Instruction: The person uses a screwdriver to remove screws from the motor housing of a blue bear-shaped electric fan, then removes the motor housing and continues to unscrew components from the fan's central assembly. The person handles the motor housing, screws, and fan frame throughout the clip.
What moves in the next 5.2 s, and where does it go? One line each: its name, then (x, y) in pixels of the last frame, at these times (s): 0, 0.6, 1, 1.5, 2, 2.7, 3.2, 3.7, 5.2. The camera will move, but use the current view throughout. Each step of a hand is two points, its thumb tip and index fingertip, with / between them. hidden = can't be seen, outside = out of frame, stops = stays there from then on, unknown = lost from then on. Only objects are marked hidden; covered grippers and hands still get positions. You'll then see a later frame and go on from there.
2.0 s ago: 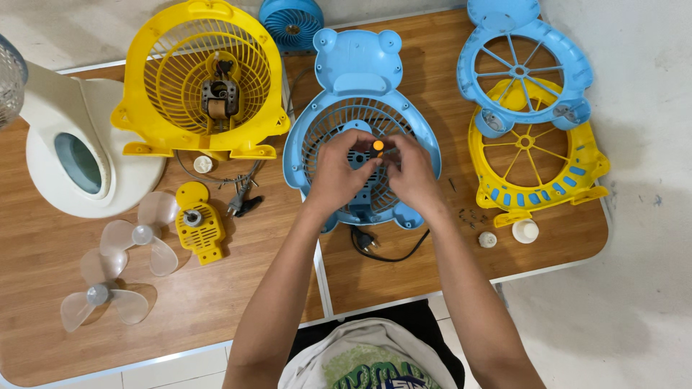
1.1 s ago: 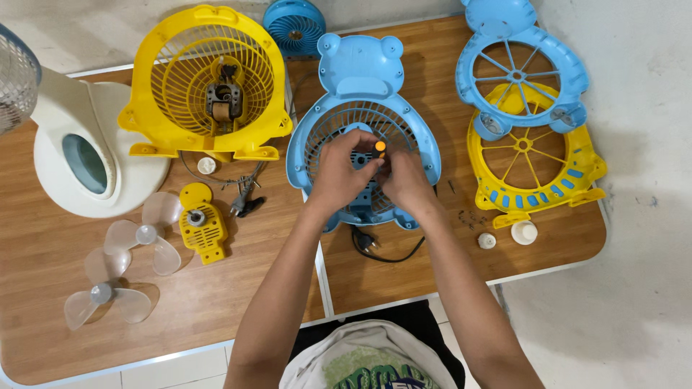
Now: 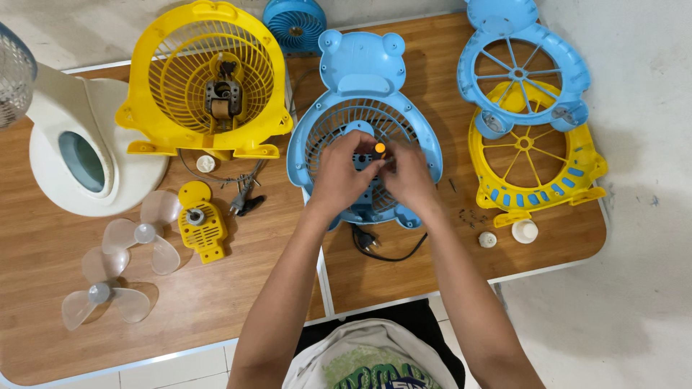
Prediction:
left hand: (381, 163)/(373, 143) (379, 151)/(374, 129) (374, 157)/(381, 129) (385, 162)/(371, 144) (388, 165)/(371, 146) (389, 165)/(371, 147) (377, 163)/(383, 142) (379, 163)/(381, 143) (382, 163)/(369, 145)

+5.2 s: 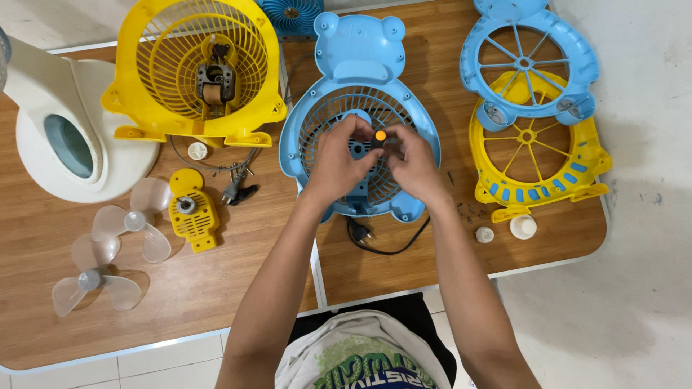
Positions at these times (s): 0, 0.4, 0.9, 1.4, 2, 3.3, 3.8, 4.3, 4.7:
screwdriver with orange-capped black handle: (379, 138) (373, 142) (375, 141) (374, 139) (351, 134) (352, 148) (344, 161) stops
blue slotted motor housing cover: (359, 153) (359, 153) (359, 153) (359, 153) (361, 158) (367, 151) (361, 166) (359, 174) (355, 171)
left hand: (383, 153)/(370, 134) (387, 155)/(368, 137) (389, 155)/(369, 138) (389, 155)/(368, 136) (351, 159)/(348, 128) (354, 187)/(350, 118) (349, 198)/(341, 130) (350, 209)/(340, 137) (355, 205)/(339, 129)
right hand: (389, 153)/(380, 135) (387, 151)/(382, 132) (386, 151)/(380, 133) (382, 157)/(377, 140) (379, 183)/(376, 129) (384, 178)/(382, 124) (384, 190)/(378, 133) (379, 170)/(383, 133) (378, 164)/(378, 158)

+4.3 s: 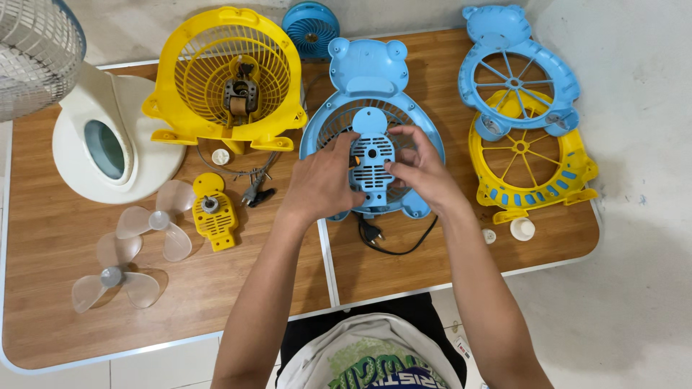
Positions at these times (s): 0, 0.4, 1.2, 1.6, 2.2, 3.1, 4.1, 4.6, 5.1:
screwdriver with orange-capped black handle: (356, 161) (354, 158) (379, 167) (433, 170) (432, 174) (401, 166) (361, 175) (403, 177) (408, 170)
blue slotted motor housing cover: (372, 161) (370, 156) (396, 164) (450, 169) (451, 172) (418, 159) (382, 148) (435, 153) (487, 146)
long metal screw: hidden (392, 159) (429, 151) (480, 167) hidden hidden hidden hidden hidden
left hand: (360, 199)/(353, 134) (365, 195)/(352, 126) (396, 204)/(384, 136) (442, 208)/(440, 142) (444, 209)/(442, 146) (420, 202)/(406, 128) (378, 193)/(358, 128) (419, 203)/(413, 132) (415, 178)/(413, 144)
right hand: (386, 165)/(390, 134) (385, 161)/(384, 156) (423, 156)/(428, 145) (474, 177)/(475, 163) (460, 178)/(460, 175) (432, 162)/(428, 142) (376, 190)/(395, 118) (417, 189)/(447, 129) (463, 170)/(505, 125)

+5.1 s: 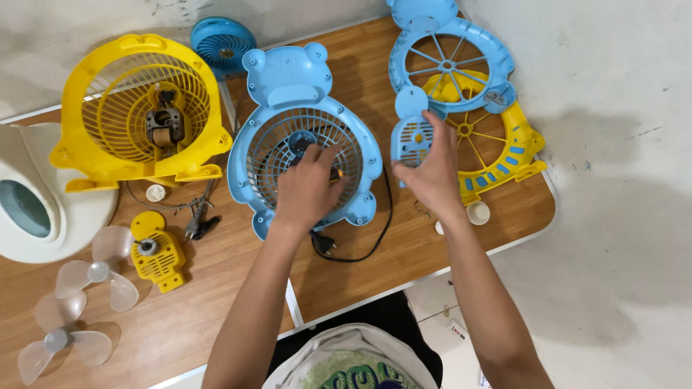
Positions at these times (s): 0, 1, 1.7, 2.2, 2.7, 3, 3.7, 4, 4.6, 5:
screwdriver with orange-capped black handle: (337, 174) (324, 175) (324, 178) (321, 184) (315, 177) (290, 137) (293, 154) (295, 155) stops
blue slotted motor housing cover: (413, 136) (382, 127) (384, 124) stops
left hand: (346, 180)/(337, 146) (331, 195)/(316, 159) (328, 199)/(315, 159) (326, 203)/(312, 162) (329, 195)/(304, 141) (296, 151)/(291, 130) (289, 165)/(287, 141) (289, 165)/(291, 144) (290, 166)/(297, 147) (290, 166)/(297, 148)
right hand: (396, 163)/(427, 111) (373, 150)/(388, 110) (373, 144)/(393, 106) (380, 142)/(392, 105) (382, 134)/(392, 99) (311, 169)/(310, 146) (297, 170)/(297, 164) stops

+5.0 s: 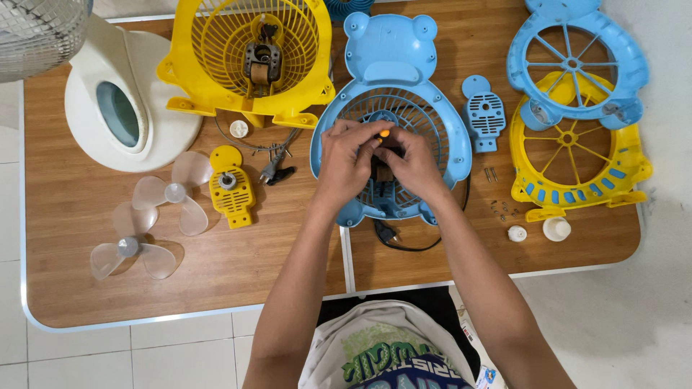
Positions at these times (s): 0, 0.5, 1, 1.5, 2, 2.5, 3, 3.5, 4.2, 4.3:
screwdriver with orange-capped black handle: (383, 136) (383, 137) (382, 140) (367, 138) (380, 135) (375, 139) (376, 136) (378, 129) (367, 138) (372, 134)
left hand: (377, 143)/(391, 126) (378, 143)/(390, 127) (381, 141)/(388, 132) (379, 139)/(360, 132) (378, 137)/(386, 116) (390, 146)/(368, 133) (386, 142)/(380, 125) (373, 139)/(381, 112) (375, 144)/(372, 114) (371, 145)/(373, 116)

